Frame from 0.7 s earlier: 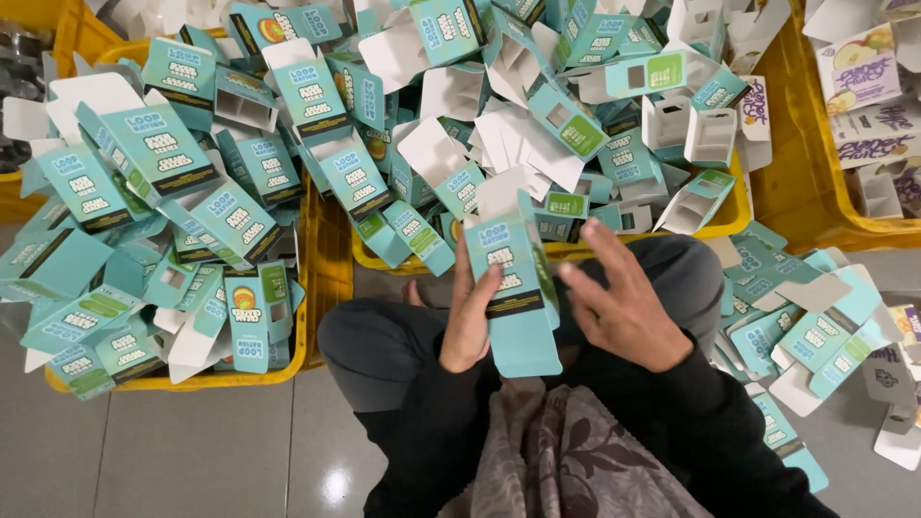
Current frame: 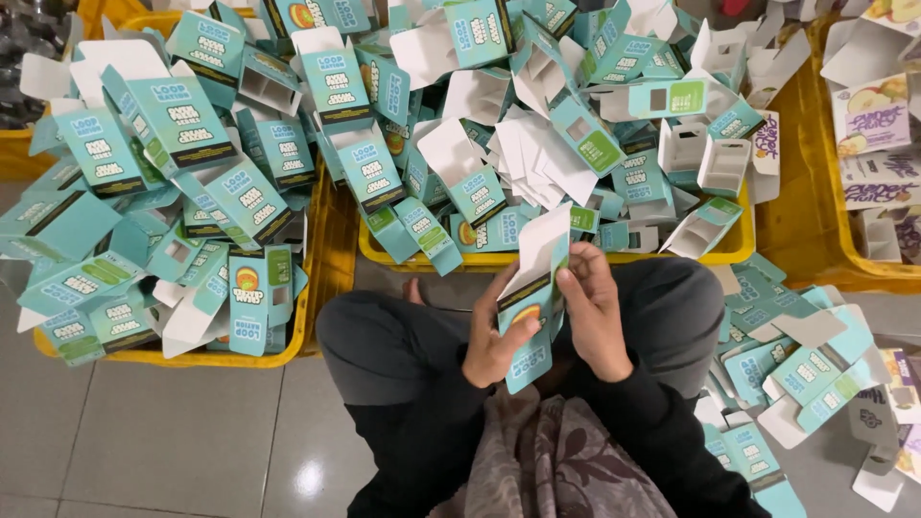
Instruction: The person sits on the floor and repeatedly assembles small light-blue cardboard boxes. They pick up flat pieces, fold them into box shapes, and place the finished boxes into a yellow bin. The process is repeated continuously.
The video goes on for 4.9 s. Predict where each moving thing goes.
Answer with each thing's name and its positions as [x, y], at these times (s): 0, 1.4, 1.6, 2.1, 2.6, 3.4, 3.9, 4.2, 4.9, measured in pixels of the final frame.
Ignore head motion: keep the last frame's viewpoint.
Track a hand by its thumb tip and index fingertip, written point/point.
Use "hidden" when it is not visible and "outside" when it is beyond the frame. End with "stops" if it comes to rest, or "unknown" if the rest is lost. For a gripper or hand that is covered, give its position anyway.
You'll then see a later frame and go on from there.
light-blue cardboard box with orange picture: [534, 302] [531, 325] [532, 327] [537, 327] [533, 326] [530, 326] [519, 320] [483, 271] [530, 338]
left hand: [543, 321]/[528, 262] [570, 341]/[490, 262] [569, 344]/[485, 257] [570, 349]/[503, 257] [563, 352]/[498, 255] [558, 359]/[488, 259] [552, 332]/[502, 262] [462, 246]/[495, 254] [521, 308]/[544, 327]
right hand: [564, 270]/[563, 245] [548, 289]/[550, 272] [542, 299]/[549, 280] [548, 285]/[544, 277] [548, 292]/[536, 280] [523, 317]/[521, 284] [535, 295]/[530, 253] [567, 274]/[565, 256] [594, 209]/[610, 186]

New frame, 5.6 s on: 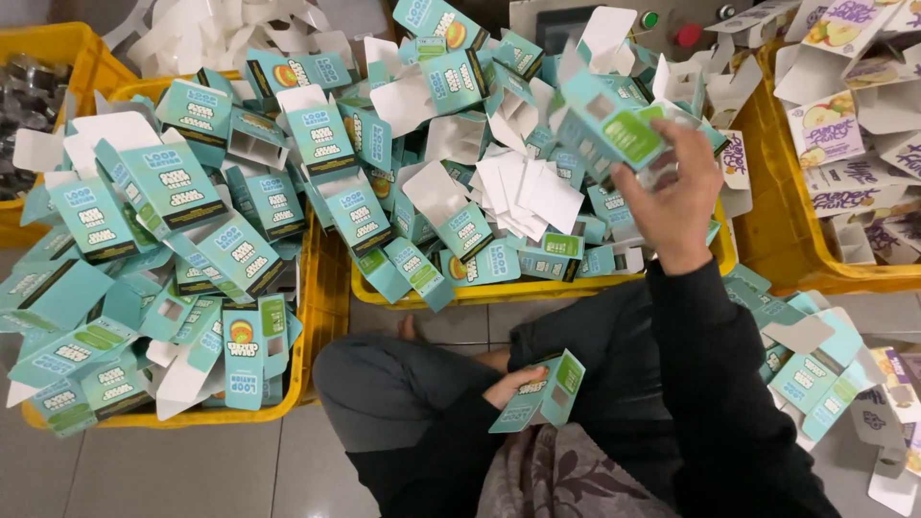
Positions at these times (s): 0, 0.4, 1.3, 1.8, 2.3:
light-blue windowed box with green label: [614, 122] [544, 71] [549, 82] stops
white paper insert card: [551, 196] [551, 196] [563, 189] [575, 223] [553, 258]
right hand: [618, 169]/[649, 120] [547, 111]/[570, 72] [556, 227]/[570, 164] [600, 223]/[555, 201] [559, 250]/[563, 229]

